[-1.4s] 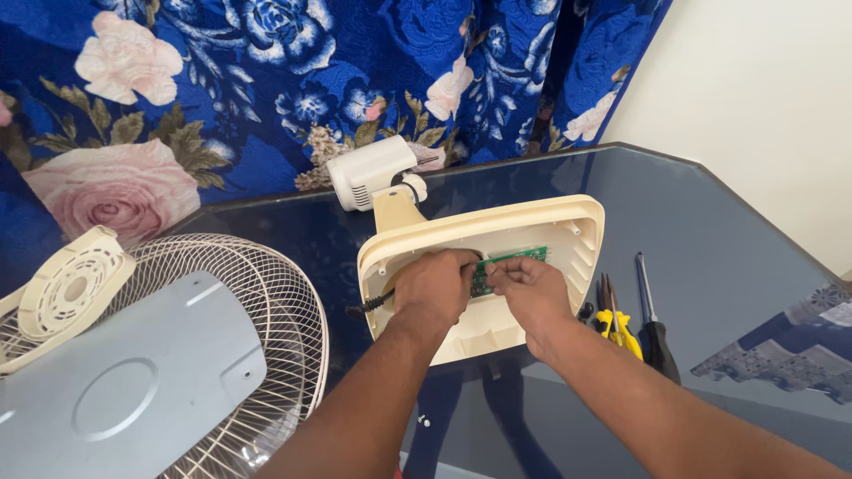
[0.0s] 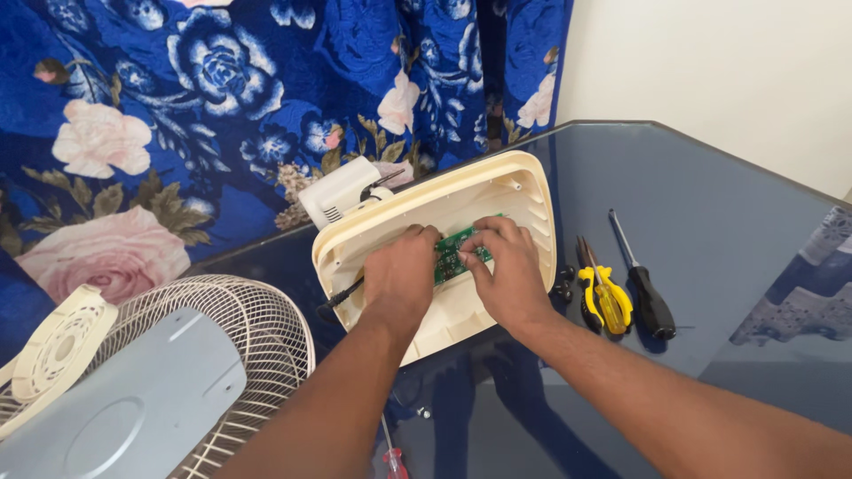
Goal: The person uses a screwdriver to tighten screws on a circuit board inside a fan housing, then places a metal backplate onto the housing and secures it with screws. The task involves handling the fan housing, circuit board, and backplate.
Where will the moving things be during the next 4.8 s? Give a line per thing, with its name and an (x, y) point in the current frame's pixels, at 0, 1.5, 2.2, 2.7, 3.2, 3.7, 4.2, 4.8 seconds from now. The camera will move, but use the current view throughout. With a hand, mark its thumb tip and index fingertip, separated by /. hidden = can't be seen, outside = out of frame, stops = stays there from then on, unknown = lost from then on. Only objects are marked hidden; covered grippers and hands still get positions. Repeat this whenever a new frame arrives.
left hand: (427, 254)/(436, 242) (430, 255)/(433, 245) (433, 260)/(436, 249) (432, 260)/(436, 251) (432, 271)/(436, 253) stops
right hand: (465, 259)/(469, 250) (455, 247)/(459, 240) (456, 240)/(466, 253) (460, 247)/(456, 258) (452, 266)/(462, 254) (459, 258)/(460, 258) (461, 255)/(458, 261) (454, 261)/(462, 254)

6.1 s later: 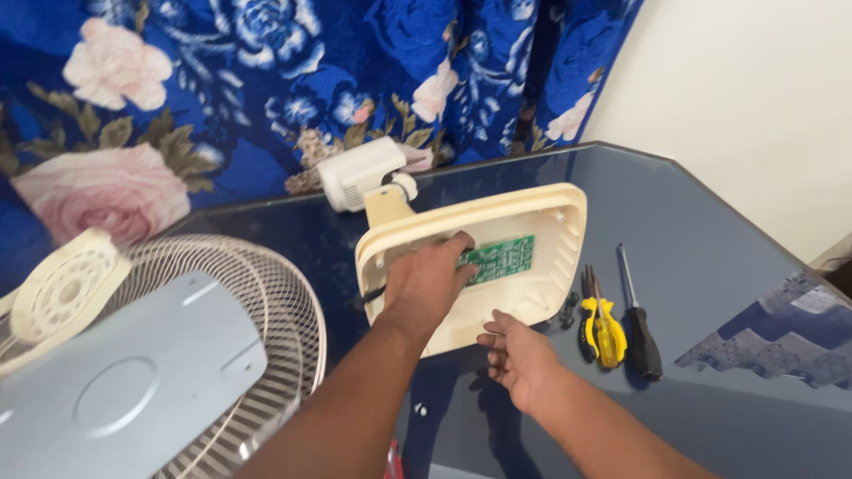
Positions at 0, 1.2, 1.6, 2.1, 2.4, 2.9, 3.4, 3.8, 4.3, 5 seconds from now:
red-handled screwdriver: (393, 454) (379, 468) (420, 418) (519, 343) (517, 325) (519, 320) (518, 310) (524, 303) (524, 302) (530, 307)
left hand: (471, 272)/(466, 255) (364, 434)/(371, 445) (417, 390)/(415, 388) (487, 279)/(484, 276) (486, 269)/(477, 260) (487, 267)/(483, 261) stops
right hand: (495, 315)/(484, 328) (389, 459)/(401, 450) (427, 441)/(439, 426) (511, 332)/(500, 334) (506, 314)/(494, 329) (509, 316)/(495, 325) (499, 322)/(517, 301) (509, 300)/(507, 280) (528, 297)/(517, 304) (520, 329)/(528, 281)

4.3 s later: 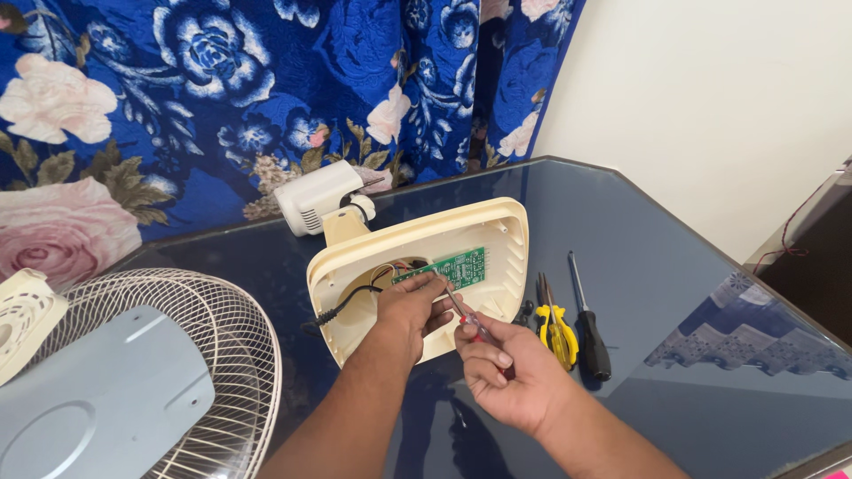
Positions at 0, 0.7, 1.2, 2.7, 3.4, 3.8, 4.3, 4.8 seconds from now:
right hand: (476, 311)/(466, 319) (469, 343)/(475, 296) (463, 333)/(464, 312) (467, 328)/(469, 307) (480, 314)/(470, 325) (484, 312)/(472, 330) (466, 325)/(470, 313) (485, 326)/(467, 322)

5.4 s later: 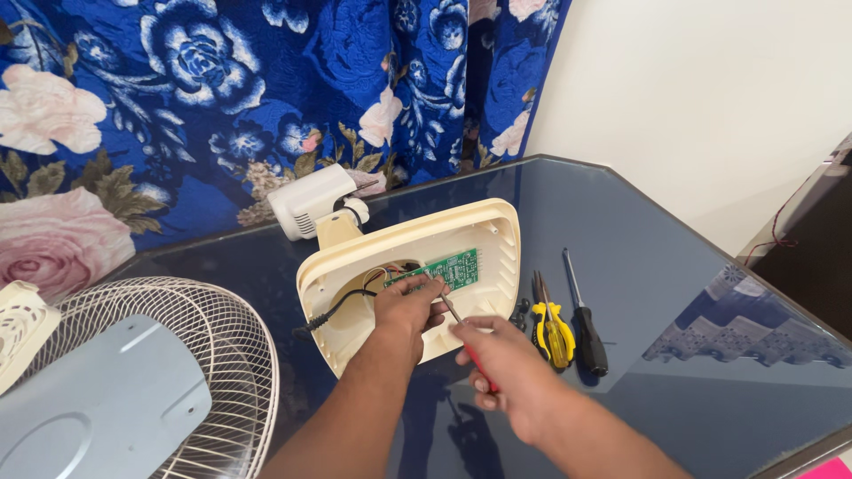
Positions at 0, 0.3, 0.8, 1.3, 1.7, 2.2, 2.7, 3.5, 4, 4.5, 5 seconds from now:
red-handled screwdriver: (462, 329) (456, 315) (465, 320) (464, 322) (463, 323) (465, 325) (461, 325) (453, 316) (462, 318) (462, 318) (442, 408)
left hand: (440, 281)/(433, 279) (441, 280)/(433, 279) (443, 280)/(436, 281) (443, 282)/(438, 281) (441, 282)/(432, 281) (443, 279)/(441, 282) (439, 277)/(441, 281) (441, 274)/(443, 281) (443, 277)/(440, 278) (444, 282)/(442, 281) (445, 354)/(445, 363)
right hand: (460, 333)/(465, 333) (460, 344)/(456, 303) (460, 327)/(458, 307) (475, 315)/(464, 325) (461, 336)/(466, 326) (458, 328)/(455, 310) (472, 315)/(458, 327) (458, 325)/(457, 303) (461, 318)/(459, 303) (467, 324)/(462, 306) (449, 435)/(455, 424)

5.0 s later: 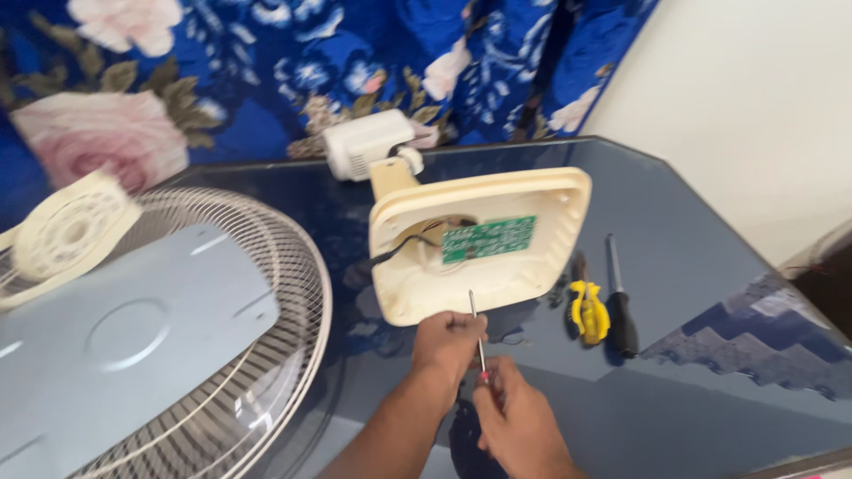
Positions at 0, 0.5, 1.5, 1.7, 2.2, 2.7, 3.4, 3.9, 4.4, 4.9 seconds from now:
cream plastic fan housing: (477, 243) (477, 243) (477, 243) (477, 243) (477, 243) (493, 237) stops
red-handled screwdriver: (482, 366) (382, 433) (375, 405) (369, 378) (383, 381) (383, 381) hidden hidden hidden hidden
left hand: (483, 319)/(479, 328) (386, 397)/(383, 388) (387, 386)/(373, 379) (380, 370)/(370, 371) (464, 307)/(457, 303) (497, 242)/(496, 231) (469, 231)/(465, 180) (457, 245)/(467, 174) stops
right hand: (478, 394)/(482, 386) (385, 452)/(391, 428) (434, 364)/(438, 367) (449, 366)/(452, 362) (515, 320)/(514, 317) (525, 280)/(525, 278) (526, 272)/(525, 267) (523, 266)/(522, 262) stops

